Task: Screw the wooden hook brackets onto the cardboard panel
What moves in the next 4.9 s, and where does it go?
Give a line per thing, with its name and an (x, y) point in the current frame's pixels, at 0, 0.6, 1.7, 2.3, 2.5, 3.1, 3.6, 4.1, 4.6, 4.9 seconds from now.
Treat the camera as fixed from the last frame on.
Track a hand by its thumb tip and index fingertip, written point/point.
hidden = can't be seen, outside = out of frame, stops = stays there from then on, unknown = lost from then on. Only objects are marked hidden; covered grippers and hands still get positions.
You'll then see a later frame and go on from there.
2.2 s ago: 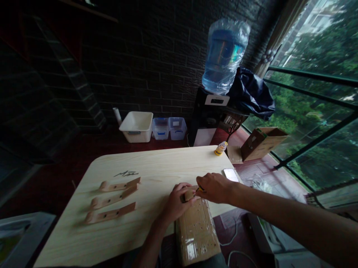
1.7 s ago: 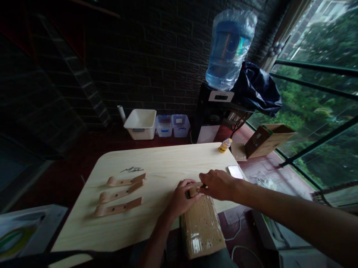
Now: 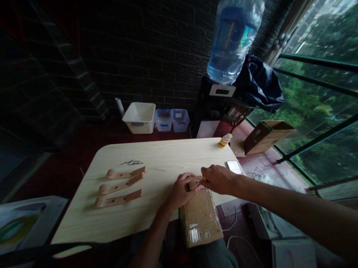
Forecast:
right hand: (201, 181)/(205, 177) (201, 182)/(203, 176) (200, 182)/(201, 175) (203, 183)/(198, 176) (202, 182)/(201, 177) (200, 182)/(202, 176) (201, 184)/(203, 178) (201, 183)/(203, 175) (203, 186)/(202, 178) (201, 181)/(206, 177)

